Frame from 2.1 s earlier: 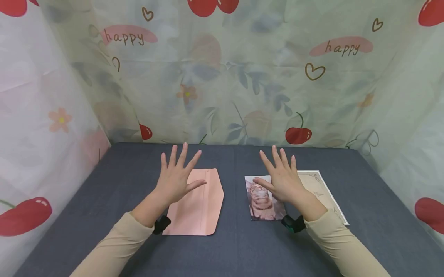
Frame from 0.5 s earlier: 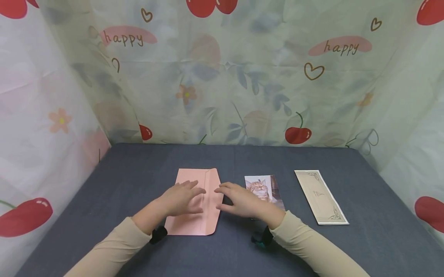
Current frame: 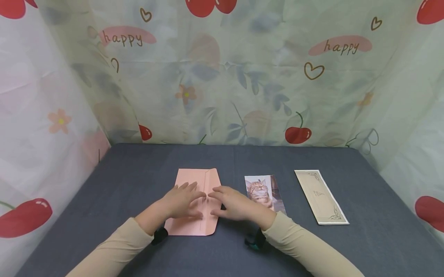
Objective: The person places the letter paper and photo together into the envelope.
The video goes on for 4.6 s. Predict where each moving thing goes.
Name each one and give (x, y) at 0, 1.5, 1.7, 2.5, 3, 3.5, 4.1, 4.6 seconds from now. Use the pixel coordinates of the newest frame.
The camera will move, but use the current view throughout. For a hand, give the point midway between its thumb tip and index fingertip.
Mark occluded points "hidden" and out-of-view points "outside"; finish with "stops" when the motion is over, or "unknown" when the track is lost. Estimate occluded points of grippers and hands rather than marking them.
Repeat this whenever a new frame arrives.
right hand: (211, 201) (211, 209) (211, 209) (211, 208) (212, 207) (214, 206) (223, 197) (240, 191)

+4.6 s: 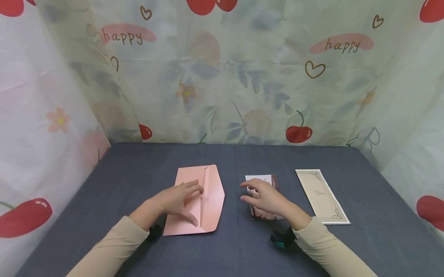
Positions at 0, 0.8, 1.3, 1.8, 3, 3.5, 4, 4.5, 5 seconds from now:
cat photo: (266, 197) (266, 197) (266, 197) (266, 196) (266, 196) (267, 193) (266, 189) (262, 187) (259, 187)
right hand: (241, 190) (265, 185) (273, 185) (276, 188) (277, 189) (278, 184) (277, 181) (274, 177) (270, 176)

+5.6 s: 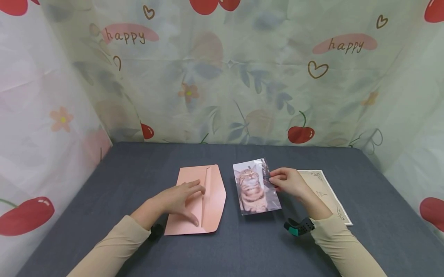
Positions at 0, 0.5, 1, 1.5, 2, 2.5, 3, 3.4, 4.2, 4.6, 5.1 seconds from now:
cat photo: (256, 186) (252, 187) (248, 187) (244, 188) (241, 189) (237, 191) (233, 192) (230, 193) (223, 194) (221, 194) (218, 194)
right hand: (268, 176) (263, 176) (260, 177) (257, 177) (254, 177) (250, 179) (246, 181) (243, 182) (237, 183) (234, 183) (232, 183)

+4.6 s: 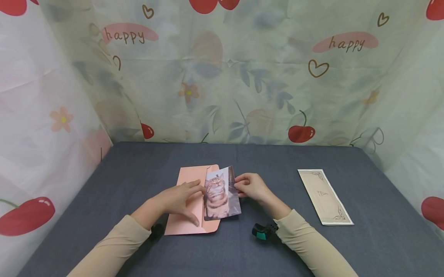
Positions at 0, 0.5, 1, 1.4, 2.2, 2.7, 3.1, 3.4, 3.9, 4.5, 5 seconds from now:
cat photo: (221, 194) (219, 194) (214, 194) (212, 194) (208, 195) (205, 195) (204, 194) (203, 195) (201, 195) (198, 195) (196, 195)
right hand: (235, 182) (232, 182) (229, 182) (226, 182) (223, 183) (221, 183) (218, 183) (218, 183) (217, 183) (214, 184) (212, 184)

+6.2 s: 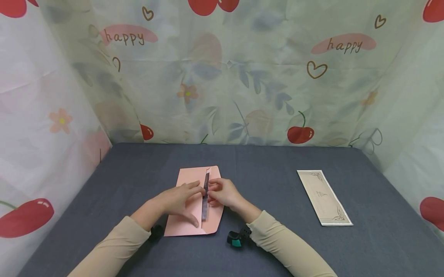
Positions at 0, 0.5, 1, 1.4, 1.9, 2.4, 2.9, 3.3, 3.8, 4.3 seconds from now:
right hand: (209, 185) (208, 186) (207, 185) (207, 185) (207, 185) (207, 186) (212, 186) (219, 187) (243, 185) (273, 180)

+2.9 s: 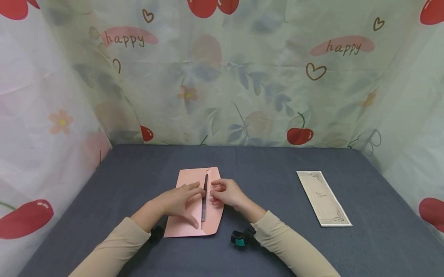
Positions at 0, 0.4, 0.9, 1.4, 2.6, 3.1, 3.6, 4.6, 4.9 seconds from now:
right hand: (211, 187) (219, 188) (243, 186) (273, 181) (329, 186) (327, 191) (327, 193) (329, 191) (329, 190)

